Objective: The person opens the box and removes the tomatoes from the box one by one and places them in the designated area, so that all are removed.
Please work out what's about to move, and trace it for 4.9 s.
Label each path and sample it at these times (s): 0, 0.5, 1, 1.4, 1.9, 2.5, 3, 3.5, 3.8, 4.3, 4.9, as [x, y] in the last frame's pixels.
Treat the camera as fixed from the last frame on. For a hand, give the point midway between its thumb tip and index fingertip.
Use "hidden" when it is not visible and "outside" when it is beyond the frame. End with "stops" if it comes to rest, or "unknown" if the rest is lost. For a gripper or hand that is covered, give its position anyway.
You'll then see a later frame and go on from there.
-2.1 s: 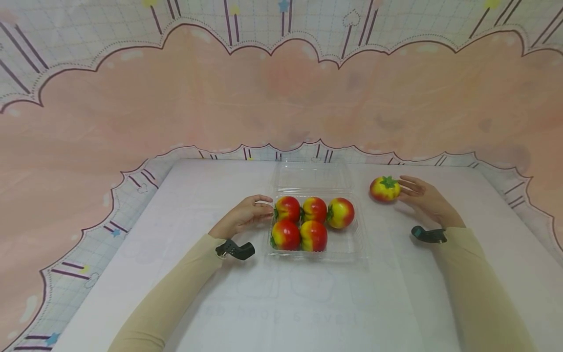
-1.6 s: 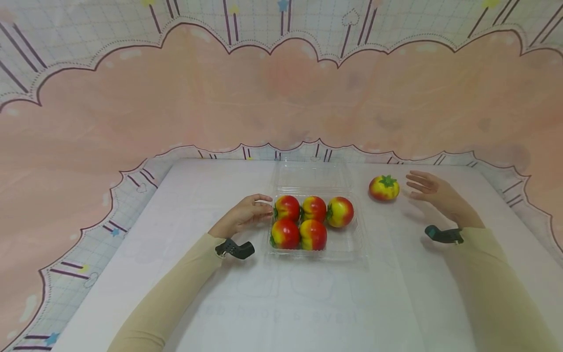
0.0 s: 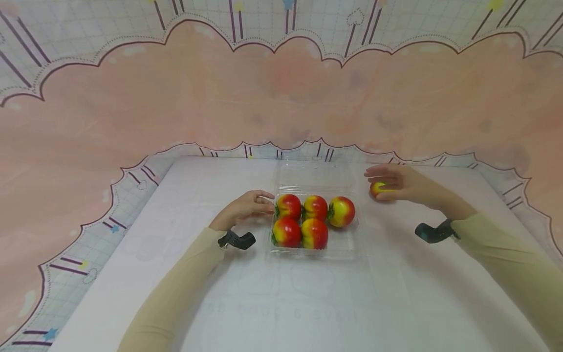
right hand: [363, 186] [341, 196] [336, 201] [334, 203] [333, 208] [334, 210] [336, 211] [335, 212] [335, 212] [335, 210] [338, 207]

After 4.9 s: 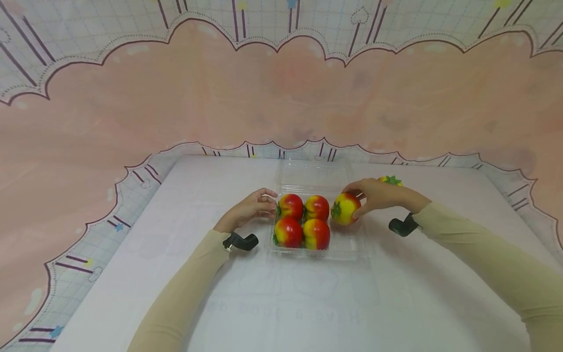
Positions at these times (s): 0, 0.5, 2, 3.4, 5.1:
red and yellow tomato: [347, 208] [350, 204] [359, 200] [365, 196] [402, 179]
right hand: [340, 207] [344, 203] [357, 200] [364, 196] [400, 178]

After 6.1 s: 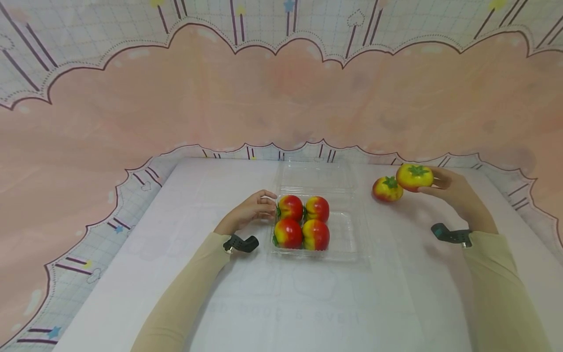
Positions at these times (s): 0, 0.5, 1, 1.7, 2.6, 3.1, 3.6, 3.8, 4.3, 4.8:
red and yellow tomato: [413, 177] [418, 176] [422, 178] [421, 186] [420, 190] stops

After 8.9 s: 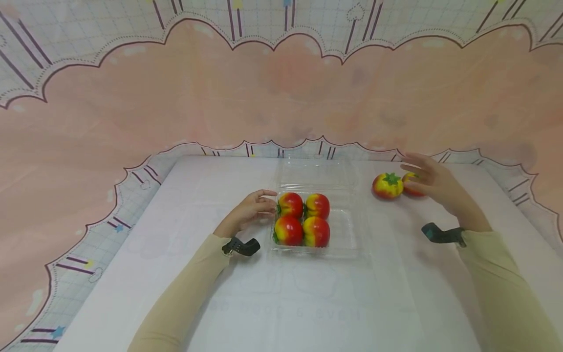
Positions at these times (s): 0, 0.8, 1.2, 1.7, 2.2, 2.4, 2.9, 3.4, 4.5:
right hand: [395, 167] [357, 181] [339, 193] [319, 210] [312, 218] [311, 221] [308, 226] [310, 227] [324, 228]

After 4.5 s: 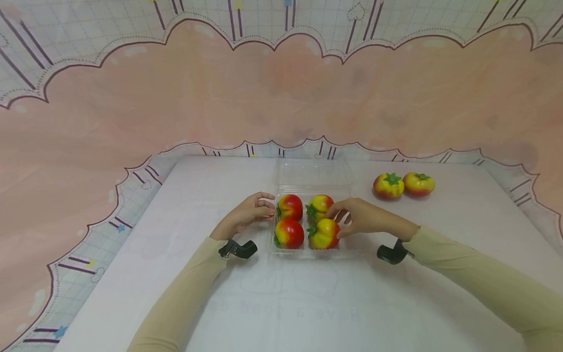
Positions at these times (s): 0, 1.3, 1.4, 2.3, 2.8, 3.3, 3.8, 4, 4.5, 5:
red and yellow tomato: [324, 234] [324, 234] [323, 234] [331, 235] [332, 234] [332, 234] [332, 234] [332, 234] [336, 232] [339, 228]
right hand: [324, 228] [323, 230] [323, 230] [330, 231] [330, 230] [330, 232] [329, 232] [329, 232] [333, 229] [337, 223]

